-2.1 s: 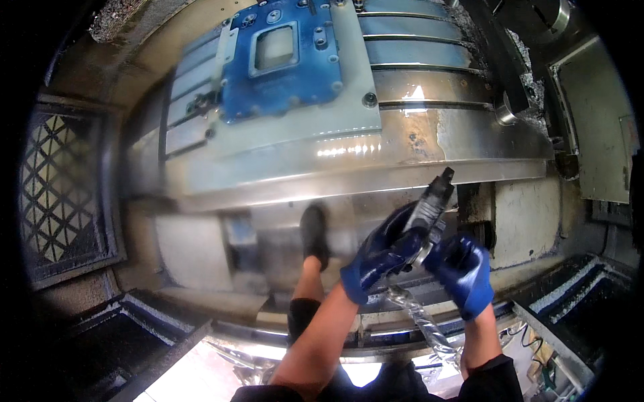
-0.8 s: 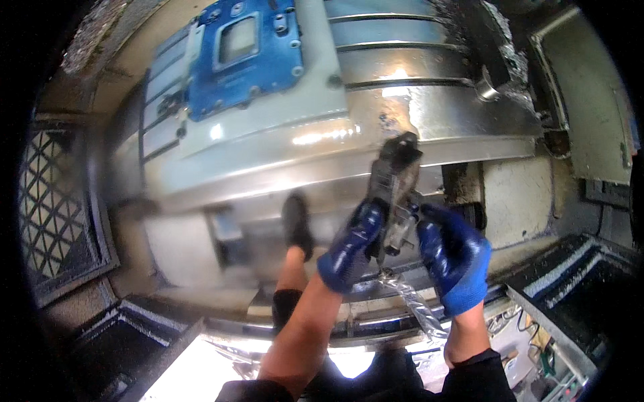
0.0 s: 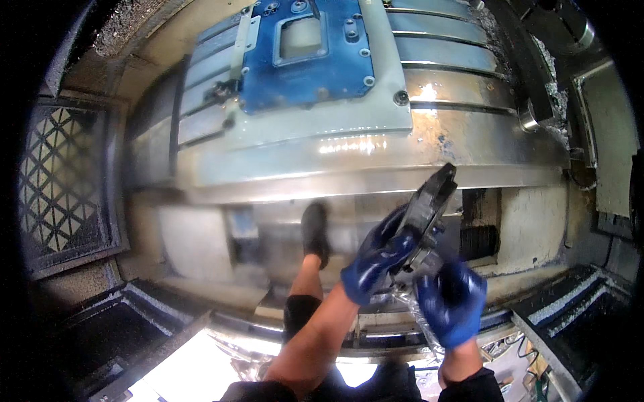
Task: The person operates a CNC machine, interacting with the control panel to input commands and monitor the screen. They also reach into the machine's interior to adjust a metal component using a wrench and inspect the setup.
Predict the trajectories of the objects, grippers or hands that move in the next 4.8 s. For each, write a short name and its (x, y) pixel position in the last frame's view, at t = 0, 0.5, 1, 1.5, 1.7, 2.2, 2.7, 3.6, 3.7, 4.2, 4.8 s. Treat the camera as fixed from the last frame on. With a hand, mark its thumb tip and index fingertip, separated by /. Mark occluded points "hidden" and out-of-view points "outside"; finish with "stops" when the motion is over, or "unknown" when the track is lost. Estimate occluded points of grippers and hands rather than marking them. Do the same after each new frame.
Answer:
black CNC handwheel pendant with silver dial: (425, 217) (413, 213) (393, 220) (365, 218) (365, 218) (371, 213) (378, 220) (373, 227) (373, 222) (368, 222) (360, 223)
left hand: (408, 236)/(419, 203) (397, 236)/(406, 200) (368, 242)/(392, 208) (350, 239)/(362, 187) (341, 232)/(366, 185) (350, 240)/(375, 203) (359, 242)/(385, 208) (353, 247)/(385, 208) (348, 241)/(372, 211) (336, 234)/(369, 220) (339, 243)/(372, 210)
right hand: (427, 283)/(432, 260) (419, 277)/(419, 263) (400, 281)/(405, 256) (378, 264)/(387, 234) (370, 259)/(379, 231) (384, 266)/(390, 246) (397, 277)/(404, 263) (388, 278)/(400, 253) (395, 271)/(409, 246) (381, 260)/(386, 237) (376, 279)/(391, 248)

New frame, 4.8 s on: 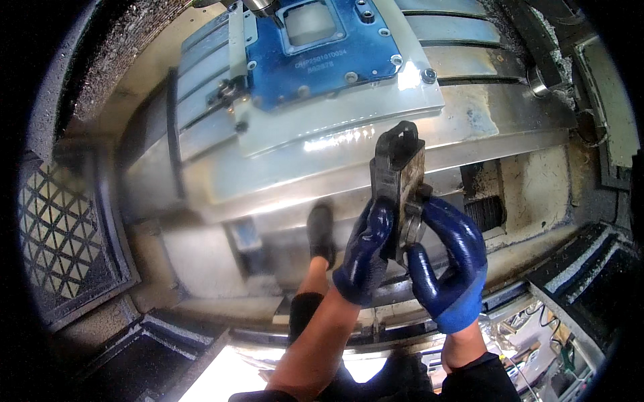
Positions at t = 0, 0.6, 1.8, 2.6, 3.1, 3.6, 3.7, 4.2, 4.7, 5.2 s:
black CNC handwheel pendant with silver dial: (399, 191) (398, 190) (410, 187) (408, 190) (409, 212) (346, 253) (340, 255) (325, 251) (327, 250) (324, 245)
left hand: (382, 213)/(404, 180) (379, 215)/(404, 178) (397, 211)/(413, 179) (397, 207)/(412, 188) (379, 189)/(364, 146) outside outside outside stops
right hand: (423, 247)/(435, 209) (417, 251)/(430, 210) (427, 234)/(433, 202) (427, 236)/(450, 192) (411, 245)/(406, 222) (352, 296)/(364, 248) (349, 297)/(360, 249) (335, 283)/(346, 246) (339, 278)/(346, 247) (337, 272)/(345, 241)

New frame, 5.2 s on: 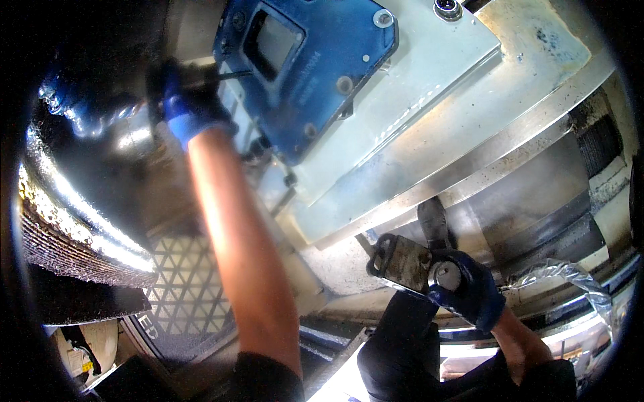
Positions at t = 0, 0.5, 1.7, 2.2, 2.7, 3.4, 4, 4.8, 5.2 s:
left hand: (167, 71)/(175, 59) (166, 72)/(168, 65) (165, 73)/(171, 61) (166, 76)/(173, 61) (165, 70)/(166, 63) (163, 72)/(166, 61) (164, 72)/(169, 61) (160, 75)/(162, 62) (165, 72)/(169, 62)

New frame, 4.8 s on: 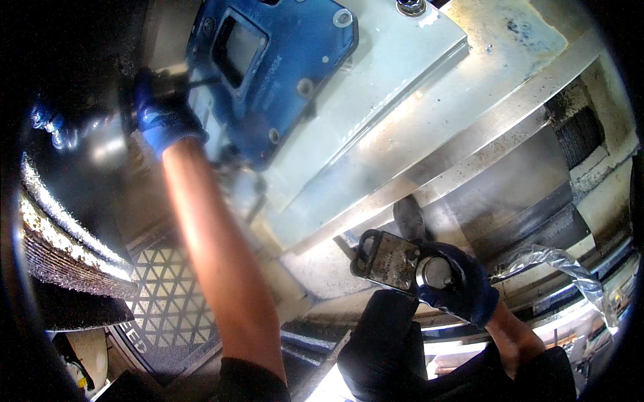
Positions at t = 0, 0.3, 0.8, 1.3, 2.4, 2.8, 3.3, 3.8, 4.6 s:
black CNC handwheel pendant with silver dial: (401, 264) (401, 265) (434, 304) hidden hidden hidden hidden hidden hidden
left hand: (136, 85)/(139, 70) (141, 81)/(145, 71) (169, 116)/(181, 93) (555, 393)/(580, 363) unknown
right hand: (418, 297)/(427, 247) (418, 298)/(430, 248) (441, 357)/(458, 283) unknown

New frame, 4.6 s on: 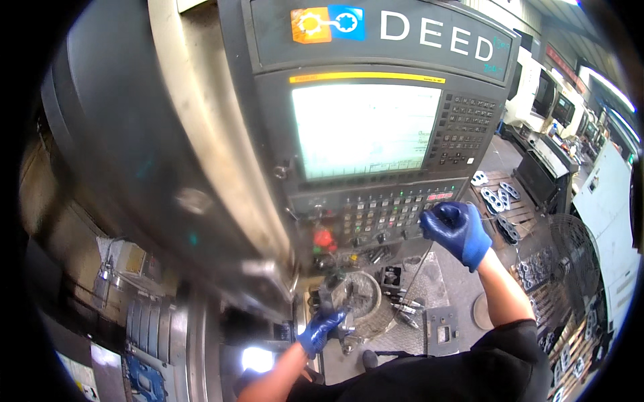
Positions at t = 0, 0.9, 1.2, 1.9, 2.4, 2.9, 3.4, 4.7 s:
right hand: (425, 217)/(428, 227) (435, 225)/(434, 228) (426, 237)/(424, 233) (421, 242)/(417, 237) (429, 231)/(425, 227) (447, 208)/(441, 213) (462, 167)/(457, 184) (460, 170)/(458, 188)

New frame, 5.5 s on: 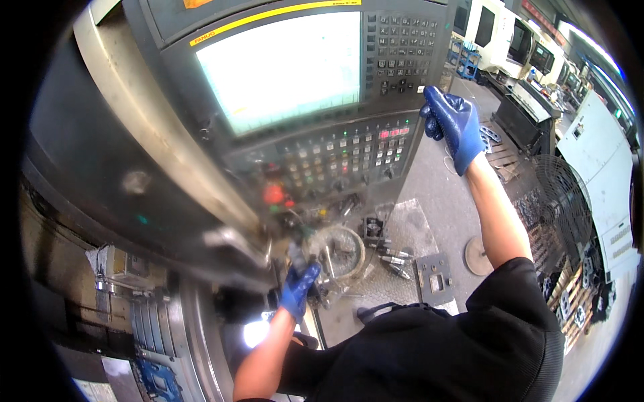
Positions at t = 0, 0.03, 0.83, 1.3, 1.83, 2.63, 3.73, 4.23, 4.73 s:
right hand: (427, 90)/(425, 110) (424, 92)/(423, 112) (388, 98)/(392, 120) (398, 108)/(401, 128) (438, 47)/(433, 68) (353, 126)/(352, 144) (297, 127)/(295, 153) (387, 94)/(384, 114) (413, 48)/(412, 71)

